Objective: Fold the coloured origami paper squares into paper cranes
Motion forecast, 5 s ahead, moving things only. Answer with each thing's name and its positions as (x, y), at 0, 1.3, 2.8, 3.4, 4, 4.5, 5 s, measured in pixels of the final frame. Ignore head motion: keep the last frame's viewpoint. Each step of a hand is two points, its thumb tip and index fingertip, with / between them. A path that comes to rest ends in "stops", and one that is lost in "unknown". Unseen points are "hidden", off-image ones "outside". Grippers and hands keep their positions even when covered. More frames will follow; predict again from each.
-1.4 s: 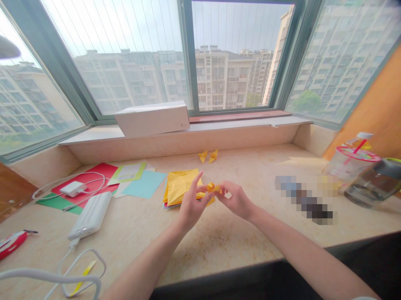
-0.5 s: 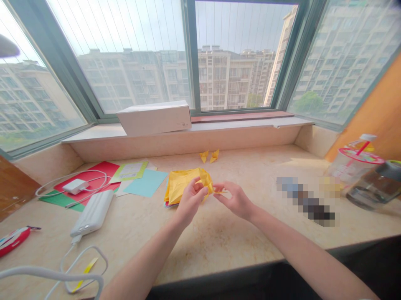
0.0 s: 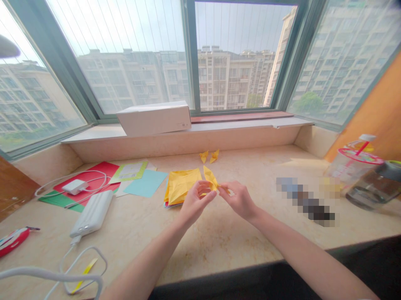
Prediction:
right hand: (219, 189)/(217, 190) (224, 182)/(224, 182) (219, 189)/(220, 174) (216, 194)/(213, 190) (219, 190)/(215, 192) (217, 189)/(217, 184) (215, 197)/(210, 190)

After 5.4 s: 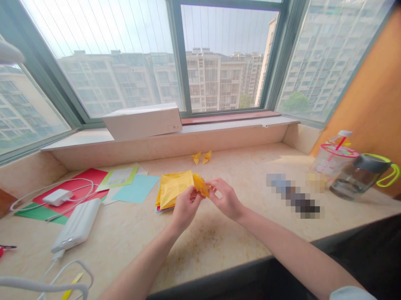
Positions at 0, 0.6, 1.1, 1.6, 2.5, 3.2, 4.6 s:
yellow origami paper: (201, 186) (202, 184) (204, 186) (201, 176) (205, 181) (201, 174) (209, 178)
left hand: (203, 193)/(205, 192) (201, 189)/(202, 197) (203, 183)/(203, 187) (205, 177)/(198, 180) (199, 190)/(202, 183) (197, 182)/(200, 179) (206, 187)/(209, 175)
right hand: (211, 191)/(204, 185) (209, 188)/(203, 182) (211, 184)/(207, 183) (207, 178)/(205, 178) (214, 182)/(211, 180) (210, 189)/(208, 186) (217, 177)/(214, 171)

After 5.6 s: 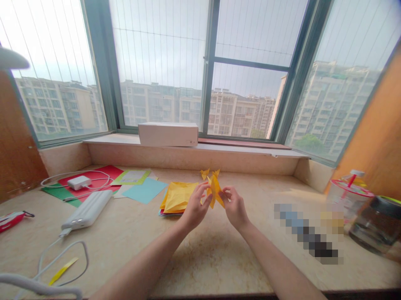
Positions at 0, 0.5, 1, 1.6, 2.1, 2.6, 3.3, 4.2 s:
yellow origami paper: (215, 189) (214, 190) (212, 192) (211, 193) (215, 185) (217, 183) (216, 190) (213, 197)
left hand: (211, 195)/(214, 188) (212, 194)/(215, 189) (209, 194)/(211, 184) (213, 198)/(213, 193) (209, 190)/(209, 190) (211, 192)/(206, 180) (214, 194)/(211, 194) (216, 196)/(215, 192)
right hand: (220, 192)/(221, 193) (220, 193)/(219, 191) (220, 195)/(217, 191) (219, 194)/(219, 197) (225, 190)/(226, 186) (230, 184)/(230, 184) (227, 191)/(228, 187) (225, 192)/(224, 189)

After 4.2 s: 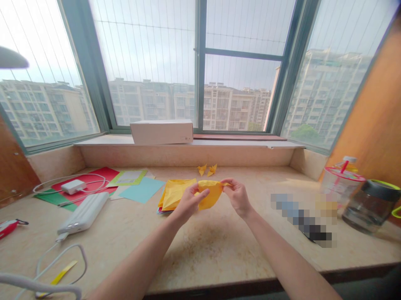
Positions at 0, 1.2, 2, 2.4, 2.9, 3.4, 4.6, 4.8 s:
yellow origami paper: (210, 193) (208, 187) (206, 188) (208, 193) (208, 188) (202, 182) (215, 188) (212, 186)
left hand: (212, 191)/(212, 187) (200, 181)/(199, 180) (200, 183)/(199, 183) (200, 185)/(201, 185) (196, 182)/(197, 183) (192, 179)/(191, 180) (203, 184)/(202, 189) (201, 184)/(201, 186)
right hand: (222, 187)/(221, 184) (218, 188)/(216, 188) (219, 185)/(214, 187) (218, 188)/(212, 195) (224, 180)/(219, 187) (218, 187)/(212, 185) (232, 175)/(227, 183) (222, 183)/(219, 189)

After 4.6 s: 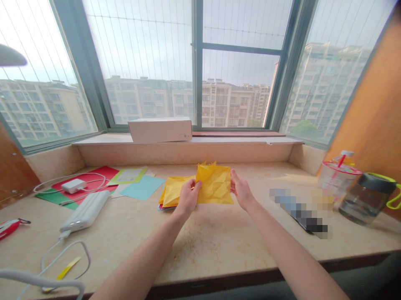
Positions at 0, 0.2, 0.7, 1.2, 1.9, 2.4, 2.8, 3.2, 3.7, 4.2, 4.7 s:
yellow origami paper: (214, 184) (211, 182) (184, 182) (180, 191) (180, 192) (177, 188) (175, 186) stops
yellow paper crane: (212, 166) (212, 166) (212, 166) (212, 166) (212, 166) (210, 168) (202, 188) (206, 181) (206, 185) (209, 187) (212, 178)
left hand: (202, 181)/(202, 186) (200, 180)/(200, 183) (176, 175)/(174, 176) (195, 196)/(194, 191) (192, 195)/(194, 187) (191, 189)/(191, 185) (201, 189)/(200, 183) (200, 186)/(200, 190) (202, 188)/(204, 187) (202, 190)/(206, 191) (201, 180)/(200, 184)
right hand: (230, 172)/(226, 179) (221, 179)/(219, 185) (226, 176)/(224, 184) (223, 180)/(221, 188) (217, 174)/(215, 171) (213, 165)/(211, 167) (206, 182)/(203, 185) (219, 175)/(217, 177) (212, 182)/(214, 177) (211, 185)/(210, 186) (217, 178)/(214, 179)

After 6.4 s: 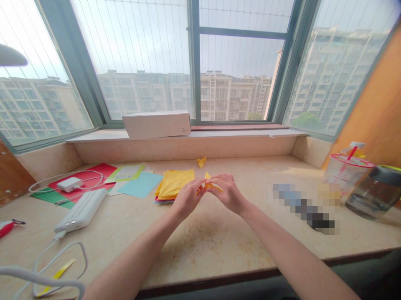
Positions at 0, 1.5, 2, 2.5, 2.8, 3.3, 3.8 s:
left hand: (207, 189)/(210, 184) (196, 178)/(197, 171) (204, 183)/(202, 177) (203, 180)/(201, 179) (203, 180)/(201, 178) (209, 186)/(207, 180) (206, 181)/(204, 178)
right hand: (208, 190)/(206, 185) (215, 178)/(212, 176) (212, 182)/(208, 183) (213, 183)/(212, 184) (214, 183)/(212, 184) (215, 178)/(214, 178) (214, 180)/(213, 175)

